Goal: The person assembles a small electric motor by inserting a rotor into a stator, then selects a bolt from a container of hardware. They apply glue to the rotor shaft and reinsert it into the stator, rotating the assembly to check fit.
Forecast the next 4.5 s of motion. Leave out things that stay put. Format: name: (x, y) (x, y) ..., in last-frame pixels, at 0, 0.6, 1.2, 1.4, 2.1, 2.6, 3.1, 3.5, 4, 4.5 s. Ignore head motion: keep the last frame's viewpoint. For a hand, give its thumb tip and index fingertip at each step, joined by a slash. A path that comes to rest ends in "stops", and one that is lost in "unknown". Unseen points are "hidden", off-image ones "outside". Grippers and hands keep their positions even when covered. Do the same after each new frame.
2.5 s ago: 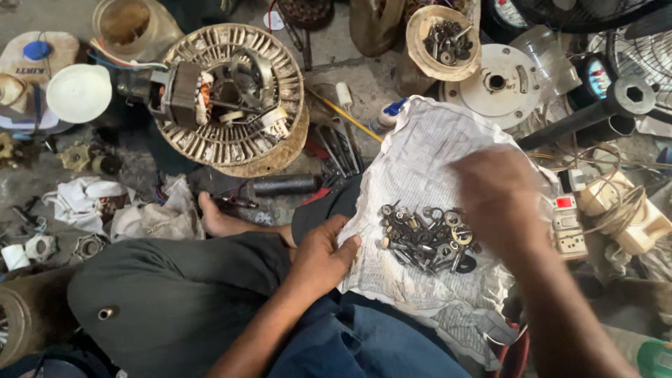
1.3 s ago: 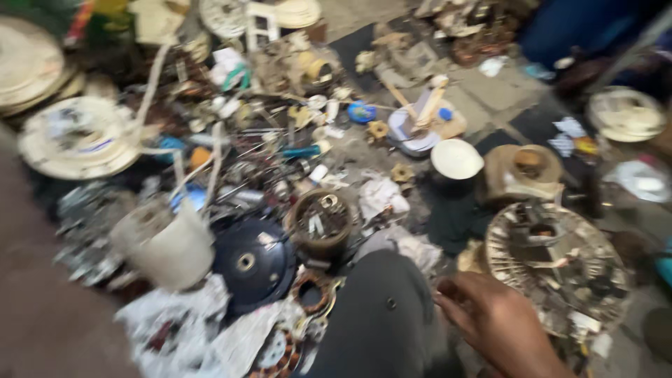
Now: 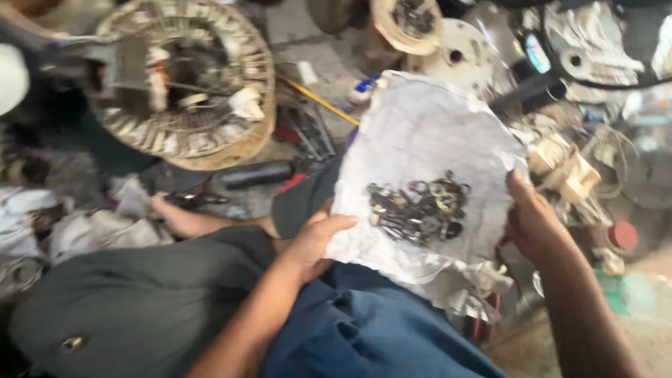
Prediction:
crumpled paper sheet holding bolts and washers: (428, 189) (428, 199) (424, 199) (420, 200) (419, 205) (418, 205) (426, 210) (437, 208) (437, 198) (429, 200)
left hand: (353, 223)/(362, 212) (353, 230)/(369, 223) (367, 236)/(366, 214) (361, 239)/(361, 216) (361, 246)/(358, 217) (357, 249)/(343, 225) (359, 252)/(358, 218) (364, 257)/(363, 226) (385, 244)/(381, 209) (336, 204)/(342, 205)
right hand: (495, 191)/(491, 197) (473, 178)/(461, 176) (510, 168)/(531, 146) (436, 179)/(428, 167) (425, 163)/(415, 167) (440, 157)/(419, 160) (382, 189)/(389, 175) (404, 191)/(411, 183) (436, 179)/(439, 170) (450, 149)/(443, 156)

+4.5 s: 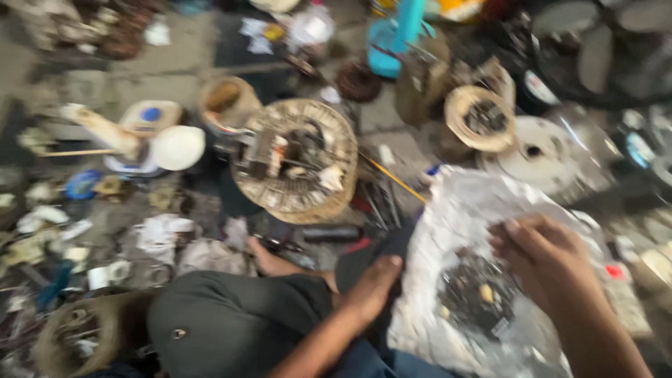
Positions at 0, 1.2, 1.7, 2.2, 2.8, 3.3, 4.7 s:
left hand: (390, 260)/(398, 262) (432, 225)/(427, 219) (425, 231)/(422, 226) (364, 247)/(373, 240) (420, 274)/(421, 282) (410, 274)/(401, 292) (413, 276)/(409, 291)
right hand: (516, 224)/(508, 231) (491, 259)/(490, 254) (508, 231)/(513, 232) (484, 270)/(488, 252) (491, 251)/(489, 240) (473, 273)/(473, 242) (456, 302)/(463, 304)

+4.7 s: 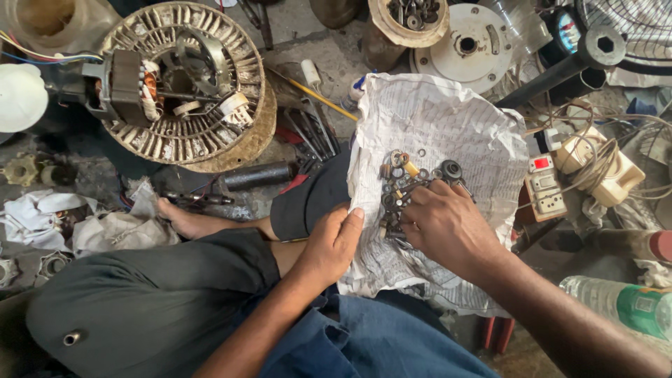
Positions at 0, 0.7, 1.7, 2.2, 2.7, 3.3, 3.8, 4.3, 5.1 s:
crumpled paper sheet holding bolts and washers: (433, 194) (431, 194) (451, 186) (400, 114) (344, 30) (320, 43) stops
small motor stator with rotor shaft and wires: (128, 87) (128, 87) (128, 87) (128, 87) (128, 87) (128, 87) (128, 87) (128, 87) (107, 71)
left hand: (359, 210)/(358, 226) (359, 208)/(356, 219) (364, 188)/(379, 175) (327, 117)/(331, 96) (320, 55)/(328, 40) (326, 101)/(328, 88) (257, 154)/(264, 137) (239, 163)/(228, 137) (139, 71)/(40, 56)
right hand: (407, 229)/(414, 229) (424, 213)/(425, 211) (506, 179)/(507, 176) (458, 101)/(456, 98) (359, 28)/(360, 23) (353, 102)/(359, 100) (284, 158)/(281, 161) (289, 153)/(283, 154) (304, 151)/(306, 155)

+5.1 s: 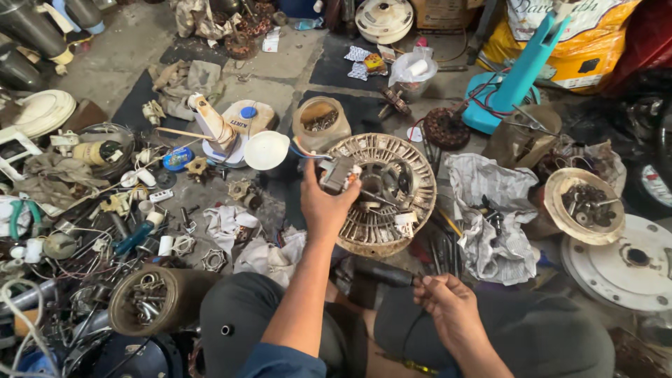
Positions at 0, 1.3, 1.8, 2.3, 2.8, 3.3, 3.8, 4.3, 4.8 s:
small motor stator with rotor shaft and wires: (338, 175) (334, 213) (337, 211) (334, 212) (351, 215) (345, 214) (327, 211) (323, 212) (321, 213)
left hand: (357, 183)/(310, 156) (336, 227)/(301, 204) (338, 230)/(303, 206) (336, 226)/(301, 209) (355, 233)/(318, 207) (327, 231)/(315, 210) (309, 221)/(294, 208) (304, 217)/(290, 208) (308, 214)/(295, 208)
right hand: (431, 278)/(431, 283) (374, 247)/(378, 230) (373, 245)/(376, 230) (381, 251)/(381, 227) (366, 236)/(374, 234) (353, 250)/(363, 242) (453, 171)/(457, 170) (423, 188)/(428, 196) (443, 190)/(437, 197)

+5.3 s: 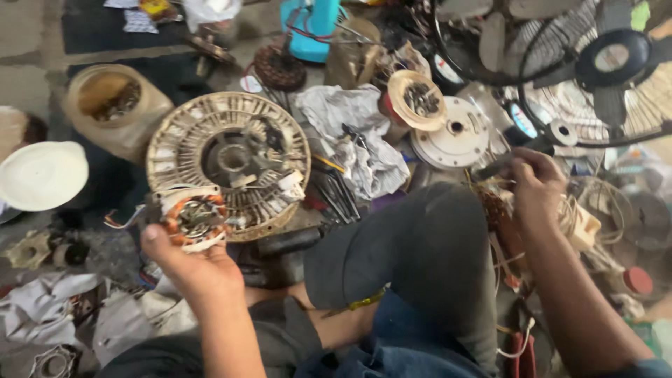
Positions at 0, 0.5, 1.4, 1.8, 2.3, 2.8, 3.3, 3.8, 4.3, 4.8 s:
small motor stator with rotor shaft and wires: (189, 218) (183, 227) (185, 219) (192, 223) (207, 224) (209, 224) (169, 239) (133, 256) (91, 278) (107, 265)
small white bottle with blue nozzle: (405, 158) (405, 158) (433, 169) (445, 147) (223, 225) (218, 223) (291, 166) (256, 177) (213, 243) (237, 328)
left hand: (145, 234)/(161, 203) (138, 236)/(159, 197) (180, 227)/(151, 215) (188, 232)/(159, 216) (215, 229)/(173, 211) (217, 227)/(169, 212) (171, 238)/(128, 236) (127, 259)/(100, 260) (93, 279)/(57, 289) (111, 265)/(62, 277)
right hand: (516, 165)/(514, 156) (454, 172)/(445, 166) (451, 167)/(451, 159) (423, 180)/(428, 158) (281, 177)/(238, 169) (280, 166)/(236, 164) (323, 162)/(312, 124) (276, 179)/(295, 165) (238, 243)/(233, 207) (285, 292)/(259, 275)

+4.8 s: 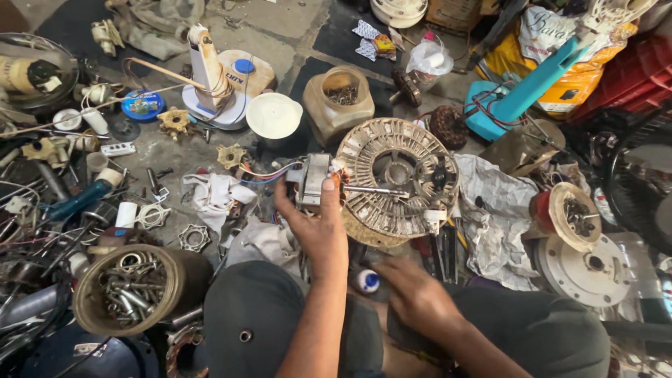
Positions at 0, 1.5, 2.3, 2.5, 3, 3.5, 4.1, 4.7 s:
small motor stator with rotor shaft and wires: (318, 182) (352, 180) (375, 184) (379, 185) (385, 183) (396, 183) (396, 183) (405, 180)
metal motor end cover: (437, 178) (435, 198) (414, 206) (408, 205) (404, 202) (417, 199) (418, 198) (427, 198)
left hand: (328, 183)/(285, 173) (357, 186)/(326, 165) (364, 191)/(350, 169) (357, 190)/(351, 170) (362, 191)/(361, 168) (385, 193)/(362, 166) (379, 190)/(366, 165) (413, 208)/(368, 164)
right hand: (387, 286)/(383, 259) (411, 229)/(450, 185) (399, 244)/(433, 179) (394, 242)/(424, 181) (389, 237)/(423, 175) (400, 231)/(428, 167) (404, 231)/(437, 173) (409, 232)/(440, 169)

